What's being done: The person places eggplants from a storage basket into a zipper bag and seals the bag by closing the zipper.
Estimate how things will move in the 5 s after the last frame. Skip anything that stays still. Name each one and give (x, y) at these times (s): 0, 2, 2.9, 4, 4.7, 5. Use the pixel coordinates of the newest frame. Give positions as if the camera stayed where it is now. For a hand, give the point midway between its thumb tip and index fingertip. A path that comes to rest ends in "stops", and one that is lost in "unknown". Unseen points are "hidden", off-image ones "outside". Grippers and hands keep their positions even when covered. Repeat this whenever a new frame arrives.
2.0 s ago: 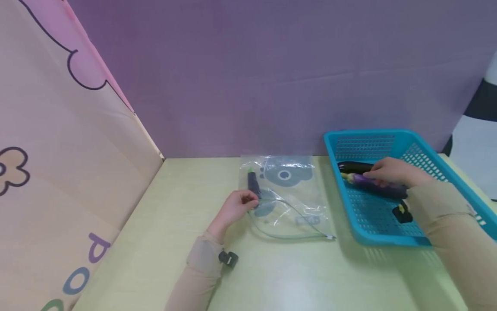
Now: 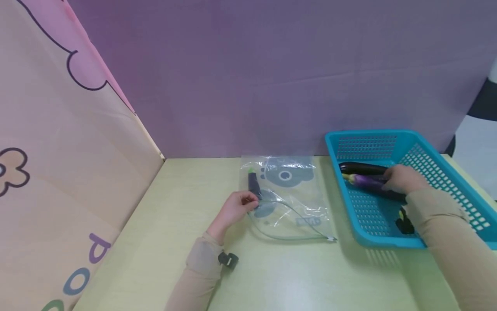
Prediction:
large purple eggplant with yellowish stem: hidden hidden (378, 202) (378, 199) (374, 189) (373, 187)

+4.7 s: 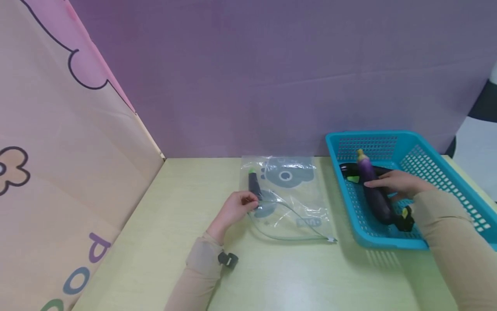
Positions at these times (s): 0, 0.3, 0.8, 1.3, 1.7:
large purple eggplant with yellowish stem: (374, 190) (374, 188) (375, 179) (378, 173) (376, 173)
right hand: (374, 181) (372, 180) (377, 171) (381, 165) (375, 162)

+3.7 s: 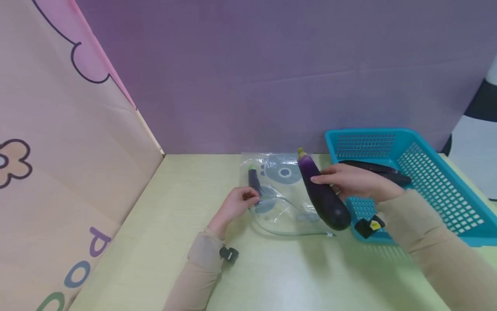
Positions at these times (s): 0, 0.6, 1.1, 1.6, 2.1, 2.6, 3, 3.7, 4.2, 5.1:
large purple eggplant with yellowish stem: (323, 192) (301, 211) (293, 221) (295, 229) (302, 239) (301, 241) (298, 244) (297, 245) (288, 239) (280, 233)
right hand: (312, 181) (291, 200) (283, 211) (284, 217) (288, 228) (288, 233) (286, 234) (286, 237) (279, 229) (274, 224)

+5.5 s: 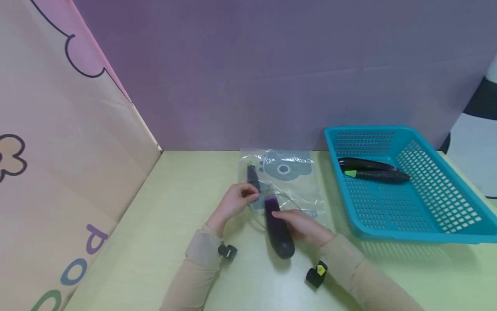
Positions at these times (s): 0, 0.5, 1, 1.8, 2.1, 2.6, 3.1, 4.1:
large purple eggplant with yellowish stem: (277, 225) (273, 217) (270, 208) (268, 200) (270, 197) (269, 190) (270, 189) (269, 184)
right hand: (271, 215) (270, 206) (269, 199) (268, 189) (268, 187) (269, 182) (268, 183) (268, 179)

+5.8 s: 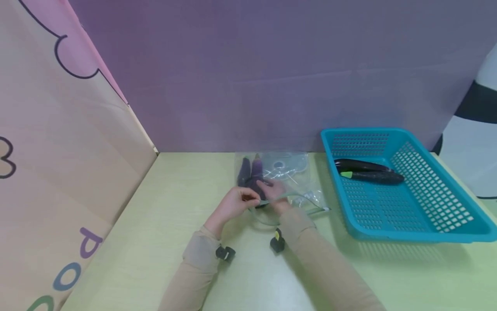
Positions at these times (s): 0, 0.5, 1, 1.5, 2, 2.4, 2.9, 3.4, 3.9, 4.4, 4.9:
right hand: (262, 180) (259, 182) (262, 188) (262, 200) (268, 204) (270, 206) (271, 210) (274, 212) (277, 209) (281, 204) (294, 201)

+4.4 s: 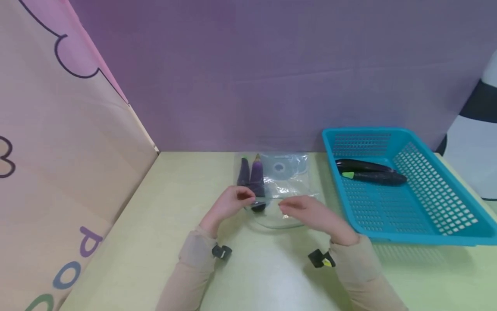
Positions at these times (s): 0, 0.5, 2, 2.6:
right hand: (281, 205) (294, 202) (338, 165) (355, 166)

